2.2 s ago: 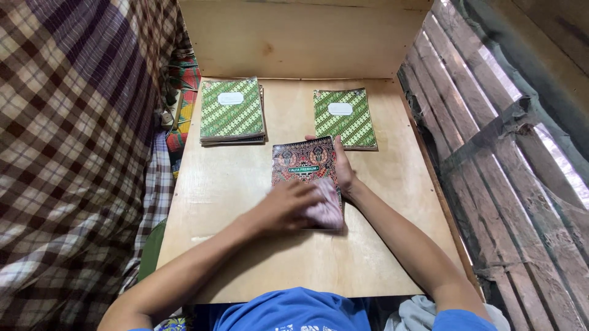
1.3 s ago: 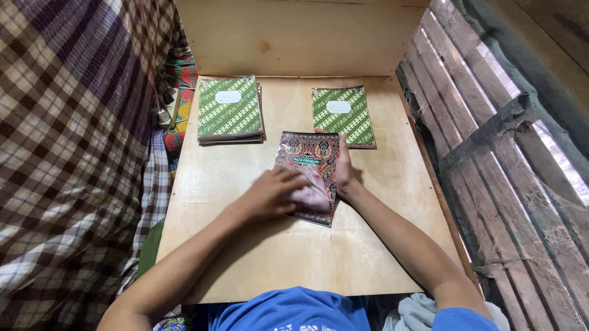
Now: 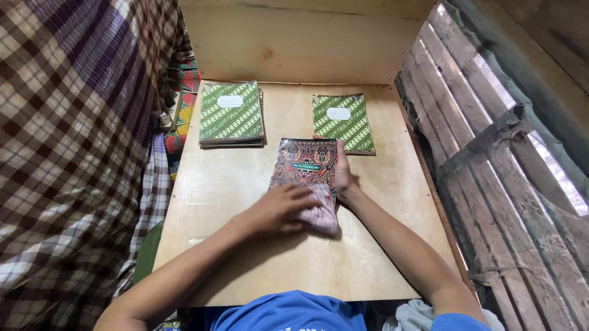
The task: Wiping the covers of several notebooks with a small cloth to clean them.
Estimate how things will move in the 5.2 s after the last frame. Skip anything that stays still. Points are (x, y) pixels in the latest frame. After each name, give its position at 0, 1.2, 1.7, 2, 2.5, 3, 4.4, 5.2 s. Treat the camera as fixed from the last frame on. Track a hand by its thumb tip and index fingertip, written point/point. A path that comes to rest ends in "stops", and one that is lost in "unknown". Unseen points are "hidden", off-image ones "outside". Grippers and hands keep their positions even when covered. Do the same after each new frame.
small pink checked cloth: (316, 210) (321, 215) (307, 195) (312, 202) (321, 215) (312, 203) (318, 212) (299, 186)
left hand: (300, 229)/(318, 202) (303, 234)/(322, 206) (292, 214)/(305, 186) (296, 221)/(313, 194) (303, 235)/(323, 209) (298, 222)/(312, 193) (301, 230)/(318, 205) (284, 207)/(299, 181)

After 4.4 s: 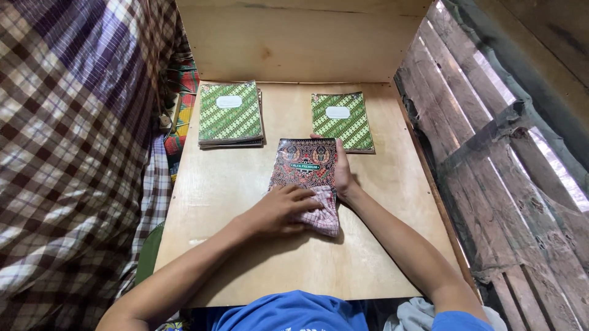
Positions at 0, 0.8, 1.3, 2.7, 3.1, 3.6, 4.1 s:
small pink checked cloth: (318, 211) (298, 185) (307, 196) (291, 178) (315, 207) (311, 200) (294, 182)
left hand: (302, 230)/(318, 204) (284, 206)/(298, 180) (293, 217)/(309, 190) (279, 199)/(291, 173) (297, 225)/(316, 200) (295, 217)/(312, 191) (281, 200)/(293, 174)

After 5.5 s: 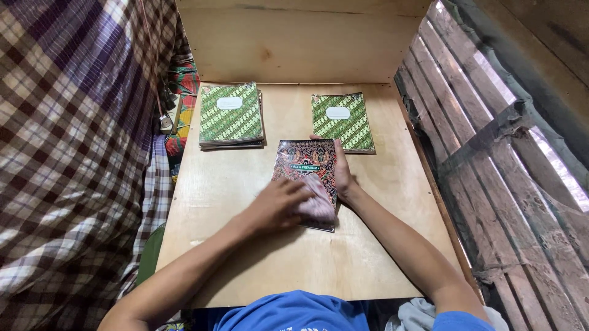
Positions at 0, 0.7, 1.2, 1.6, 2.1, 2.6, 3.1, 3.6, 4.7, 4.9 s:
small pink checked cloth: (313, 200) (309, 195) (300, 185) (305, 189) (319, 210) (318, 209) (299, 183) (294, 179) (313, 202) (295, 182)
left hand: (299, 220)/(311, 193) (294, 214)/(308, 187) (289, 205)/(299, 178) (289, 209)/(302, 181) (302, 230)/(321, 201) (303, 227)/(318, 200) (285, 203)/(297, 176) (282, 199)/(294, 173) (297, 221)/(314, 194) (283, 202)/(293, 175)

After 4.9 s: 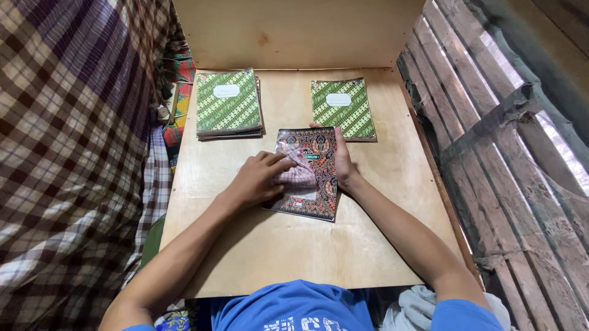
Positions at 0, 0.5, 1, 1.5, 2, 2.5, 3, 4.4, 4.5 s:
dark red batik-patterned notebook: (303, 172) (305, 172) (304, 171) (305, 169) (306, 171) (306, 171) (305, 171) (304, 158) (304, 158)
small pink checked cloth: (295, 172) (308, 183) (322, 200) (326, 200) (315, 186) (301, 182) (289, 177) (301, 177) (317, 194)
left hand: (283, 192)/(294, 165) (293, 202)/(306, 175) (305, 219)/(322, 191) (308, 220)/(324, 190) (304, 206)/(310, 177) (291, 200)/(299, 173) (282, 189)/(291, 170) (292, 198)/(300, 169) (304, 215)/(318, 186)
right hand: (339, 126)/(309, 126) (341, 126)/(310, 127) (341, 126)/(310, 126) (340, 124)/(311, 124) (338, 122)/(309, 126) (336, 122)/(305, 126) (336, 121)/(305, 126) (350, 119)/(325, 114) (350, 120)/(326, 115)

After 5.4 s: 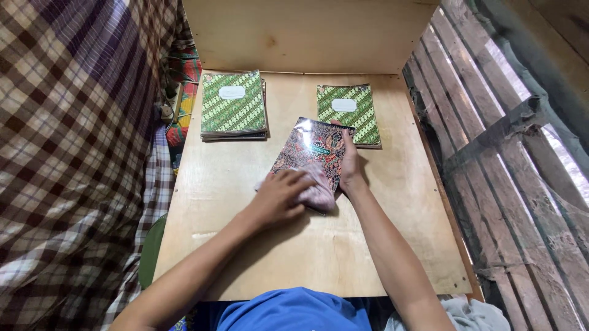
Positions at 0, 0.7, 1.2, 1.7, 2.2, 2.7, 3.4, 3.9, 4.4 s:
small pink checked cloth: (313, 188) (308, 180) (328, 204) (320, 191) (298, 173) (299, 174) (296, 171) (314, 191) (318, 191)
left hand: (303, 210)/(314, 182) (298, 201)/(305, 174) (312, 225)/(325, 196) (308, 213)/(315, 183) (290, 193)/(294, 167) (292, 195)/(297, 170) (289, 193)/(293, 166) (301, 214)/(313, 187) (305, 212)/(312, 185)

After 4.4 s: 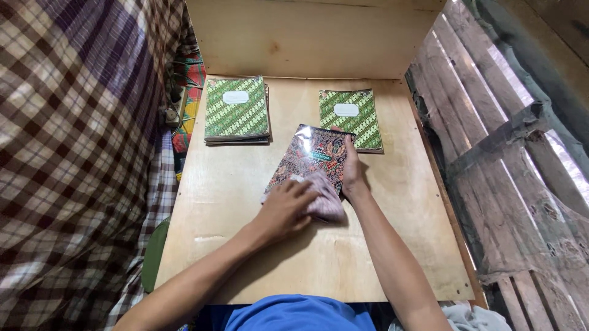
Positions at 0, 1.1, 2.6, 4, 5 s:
small pink checked cloth: (321, 197) (300, 175) (319, 192) (326, 195) (333, 198)
left hand: (308, 218)/(315, 191) (292, 198)/(296, 172) (307, 221)/(310, 186) (310, 215)/(321, 191) (312, 221)/(324, 193)

